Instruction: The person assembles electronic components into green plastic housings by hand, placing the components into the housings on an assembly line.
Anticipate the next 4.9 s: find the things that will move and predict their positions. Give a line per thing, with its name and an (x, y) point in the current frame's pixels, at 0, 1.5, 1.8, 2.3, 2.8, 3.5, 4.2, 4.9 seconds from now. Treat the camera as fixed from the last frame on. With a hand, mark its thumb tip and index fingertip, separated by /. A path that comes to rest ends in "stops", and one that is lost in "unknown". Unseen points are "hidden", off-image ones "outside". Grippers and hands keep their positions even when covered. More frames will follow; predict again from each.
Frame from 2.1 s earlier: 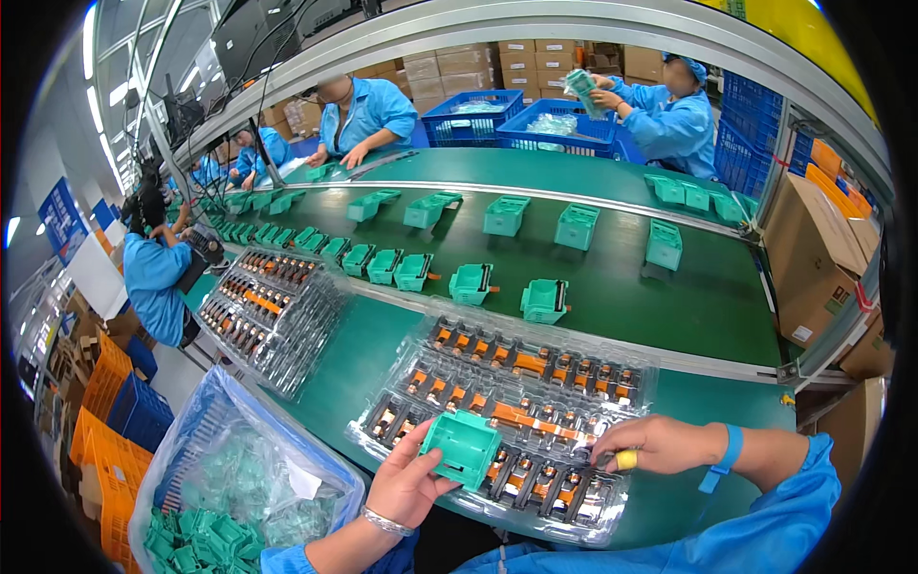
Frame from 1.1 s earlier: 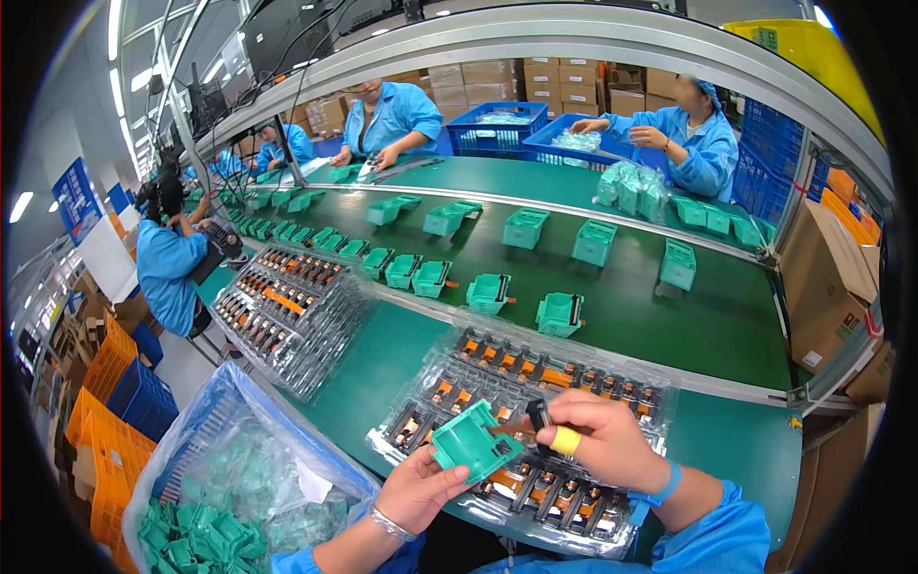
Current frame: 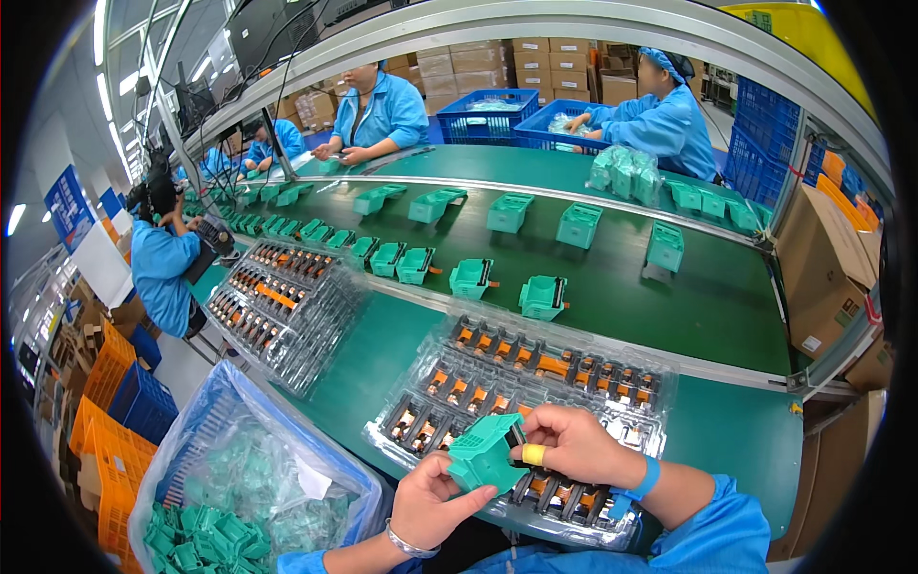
green plastic housing: (485, 453) (577, 314) stops
black component with orange ribbon: (515, 441) (591, 305) stops
green plastic housing: hidden hidden hidden hidden (234, 534) (469, 460) (476, 459) (490, 471)
black component with orange ribbon: hidden hidden hidden hidden hidden (606, 467) (513, 438) (518, 457)
left hand: (490, 491)/(474, 470) (369, 570)/(379, 559) outside outside/(307, 567) (221, 532)/(211, 515) (451, 470)/(456, 445) (486, 493)/(457, 440) (489, 506)/(464, 459)
right hand: (515, 455)/(522, 438) (650, 439)/(648, 431) (641, 482)/(612, 481) (644, 456)/(618, 457) (637, 468)/(620, 466) (610, 481)/(606, 467) (526, 456)/(535, 443) (521, 467)/(524, 453)

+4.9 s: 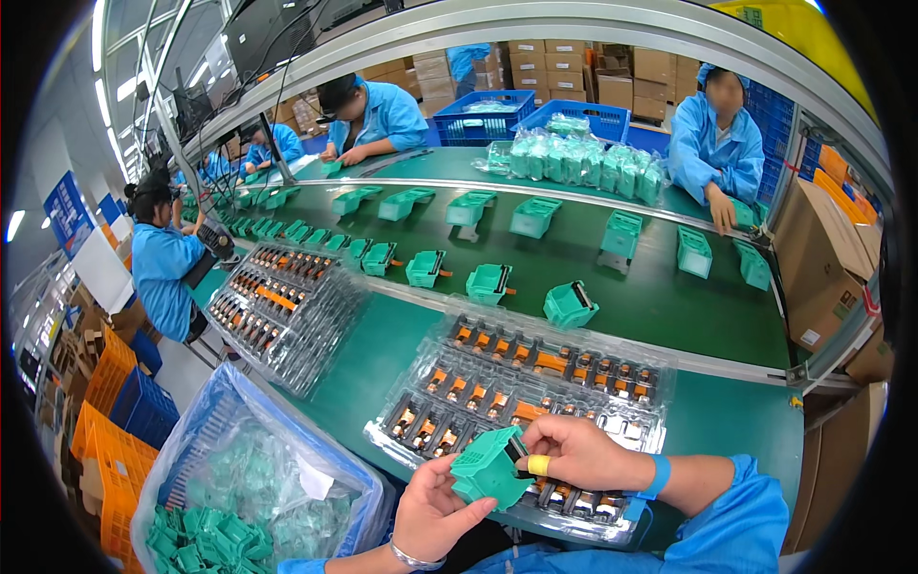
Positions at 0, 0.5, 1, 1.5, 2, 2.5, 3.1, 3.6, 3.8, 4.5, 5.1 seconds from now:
green plastic housing: (569, 304) (569, 304) (564, 295) (545, 279) (520, 259) stops
black component with orange ribbon: (582, 296) (582, 296) (578, 282) (558, 270) (533, 255) stops
green plastic housing: (491, 468) (639, 290) (611, 291) stops
black component with orange ribbon: (518, 453) (658, 289) (626, 287) stops
green plastic housing: hidden hidden hidden hidden hidden hidden hidden (214, 523) (330, 480) (466, 428) (482, 454)
black component with orange ribbon: hidden hidden hidden hidden hidden hidden hidden (588, 494) (567, 490) (559, 409) (517, 438)
green housing with fitted component: (489, 283) (489, 283) (489, 283) (489, 283) (477, 242) (453, 254) stops
left hand: (491, 503)/(464, 457) (430, 461)/(417, 429) (383, 441)/(370, 420) (284, 475)/(278, 464) (263, 491)/(258, 480) (295, 565)/(281, 551) outside (218, 548)/(223, 509) (329, 533)/(319, 449) (464, 453)/(432, 399) (469, 459)/(464, 426)
right hand: (522, 464)/(524, 451) (653, 293)/(658, 295) (587, 321)/(582, 298) (526, 291)/(521, 282) (453, 280)/(438, 277) (424, 267)/(413, 264) (583, 282)/(562, 270) (612, 491)/(589, 483) (594, 494)/(575, 486) (557, 424)/(560, 412) (528, 458)/(523, 445)

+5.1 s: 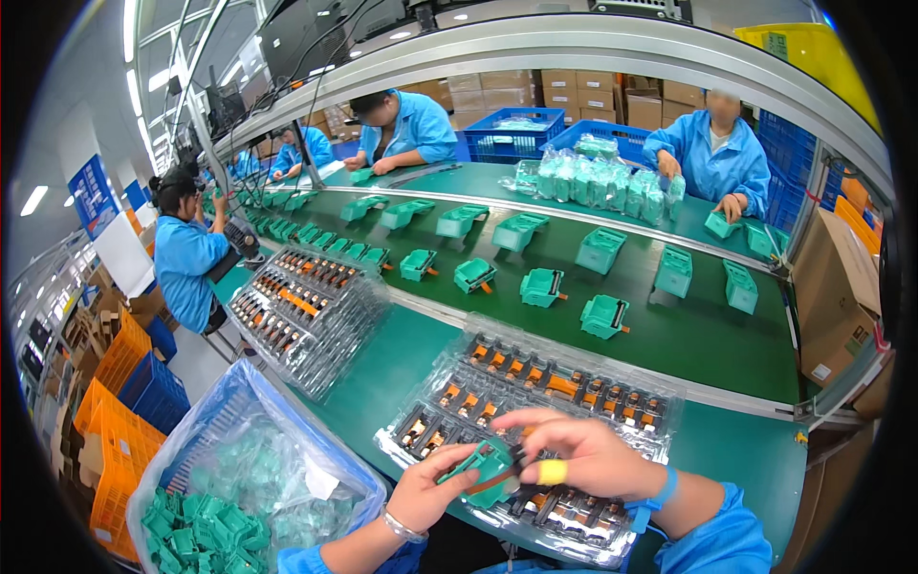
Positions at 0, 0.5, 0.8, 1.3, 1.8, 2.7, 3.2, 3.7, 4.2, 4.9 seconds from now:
green plastic housing: (485, 471) (470, 442) (480, 445) (485, 457) (496, 472) (629, 325) (557, 318) stops
black component with orange ribbon: (516, 459) (513, 445) (528, 423) (510, 435) (520, 459) (646, 322) (618, 318) (573, 312) stops
green plastic housing: hidden hidden hidden hidden hidden hidden hidden (204, 546) (212, 521) (384, 471)
black component with orange ribbon: hidden hidden hidden hidden hidden hidden hidden (486, 493) (508, 410) (386, 437)
left hand: (473, 473)/(471, 442) (464, 469)/(459, 433) (474, 472)/(456, 434) (480, 482)/(465, 441) (486, 493)/(477, 452) (238, 540)/(229, 529) (273, 569)/(256, 550) (257, 570)/(228, 545) (210, 532)/(222, 503) (389, 476)/(389, 449)
right hand: (528, 479)/(525, 465) (515, 447)/(517, 441) (537, 444)/(548, 429) (522, 448)/(530, 439) (523, 470)/(530, 459) (647, 319)/(651, 322) (558, 463)/(553, 458) (553, 472)/(540, 473) (547, 399)/(542, 396) (448, 454)/(449, 436)

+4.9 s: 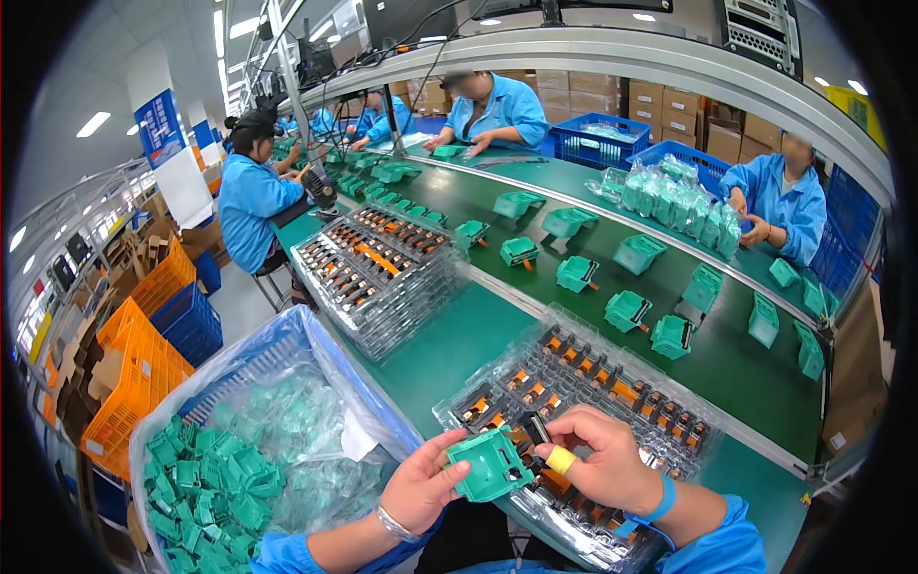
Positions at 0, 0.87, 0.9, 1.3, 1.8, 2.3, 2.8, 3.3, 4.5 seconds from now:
green plastic housing: (488, 464) (492, 458) (493, 460) (501, 469) (714, 344) (696, 342) stops
black component with orange ribbon: (535, 432) (522, 447) (523, 447) (529, 461) (734, 349) (711, 343) stops
green plastic housing: hidden hidden hidden hidden hidden hidden hidden (320, 473) (502, 464)
black component with orange ribbon: hidden hidden hidden hidden hidden hidden (577, 489) (588, 464) (580, 440)
left hand: (464, 465)/(465, 436) (486, 481)/(472, 442) (487, 483)/(474, 443) (489, 488)/(482, 445) (389, 449)/(382, 425) (277, 541)/(276, 526) (270, 548)/(271, 525) (303, 462)/(319, 447) (486, 471)/(490, 445)
right hand: (543, 453)/(548, 434) (523, 460)/(527, 446) (523, 461)/(528, 448) (521, 476)/(535, 467) (721, 355)/(729, 353) (704, 344)/(709, 350) (596, 498)/(587, 486) (588, 479)/(587, 471) (575, 458)/(576, 440)

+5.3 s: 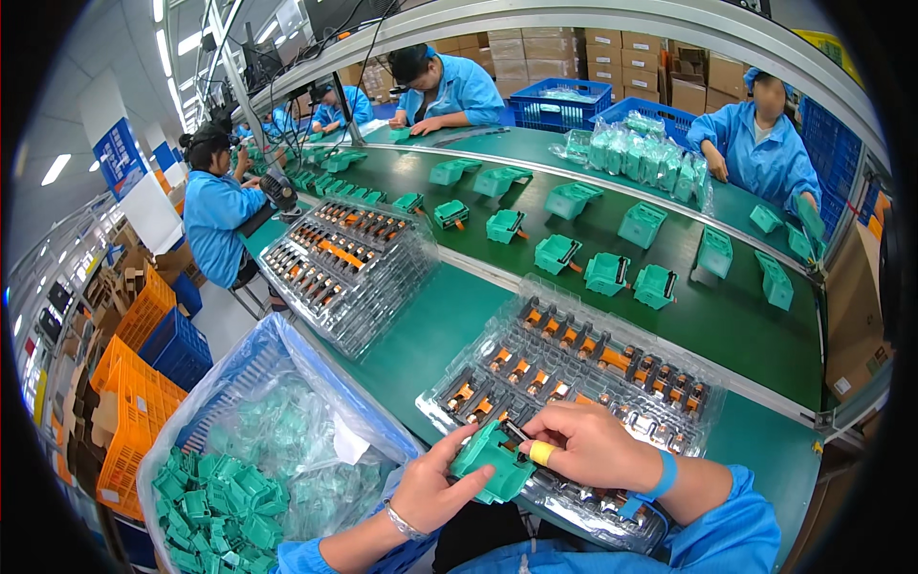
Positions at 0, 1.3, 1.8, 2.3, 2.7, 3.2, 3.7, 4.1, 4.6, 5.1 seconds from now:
green plastic housing: (491, 461) (602, 436) (713, 317) (649, 296) stops
black component with orange ribbon: (518, 435) (644, 442) (738, 315) (670, 298) stops
green plastic housing: hidden hidden hidden hidden (233, 518) (393, 452) (460, 441) (482, 455) (490, 465) (502, 477)
black component with orange ribbon: hidden hidden hidden hidden (539, 460) (554, 479) (572, 452) (522, 451) (525, 456) (531, 464)
left hand: (484, 471)/(472, 430) (466, 475)/(453, 427) (277, 546)/(253, 515) outside/(267, 556) (235, 533)/(219, 513) (377, 452)/(375, 436) (453, 462)/(451, 435) (482, 482)/(469, 460) (486, 492)/(473, 471) (497, 510)/(482, 484)
right hand: (530, 450)/(531, 436) (631, 453)/(625, 445) (717, 314)/(720, 315) (705, 302)/(710, 298) (559, 466)/(544, 453) (570, 478)/(561, 459) (582, 439)/(579, 422) (539, 457)/(538, 440) (535, 453)/(532, 440) (534, 474)/(539, 459)

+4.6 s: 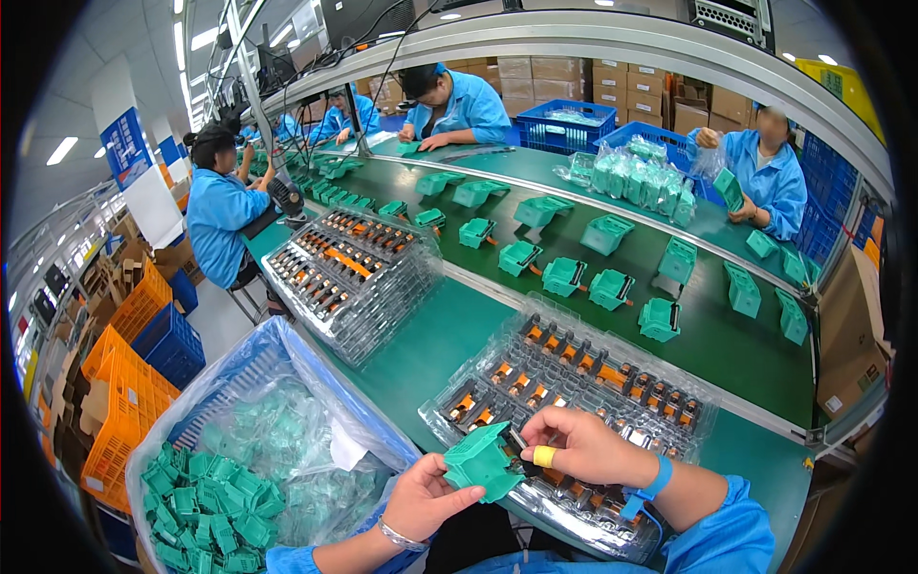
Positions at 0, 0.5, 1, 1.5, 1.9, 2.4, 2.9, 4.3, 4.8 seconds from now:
green plastic housing: (482, 461) (492, 474) (595, 448) (713, 327) (663, 328) stops
black component with orange ribbon: (516, 448) (521, 460) (620, 438) (730, 325) (679, 326) stops
green plastic housing: hidden hidden hidden hidden (220, 531) (332, 468) (406, 462) (491, 454) (471, 438)
black component with orange ribbon: hidden hidden hidden hidden hidden (510, 443) (522, 433) (521, 405) (537, 410)
left hand: (476, 491)/(464, 470) (487, 508)/(473, 482) (442, 489)/(430, 455) outside/(232, 547) (241, 570)/(224, 545) (298, 468)/(311, 437) (385, 471)/(385, 420) (461, 466)/(472, 450) (452, 458)/(452, 447)
right hand: (525, 453)/(523, 442) (524, 474)/(529, 461) (620, 459)/(614, 448) (700, 333)/(703, 337) (703, 326)/(708, 324) (532, 446)/(518, 437) (538, 427)/(528, 419) (524, 415)/(525, 408) (540, 396)/(521, 377)

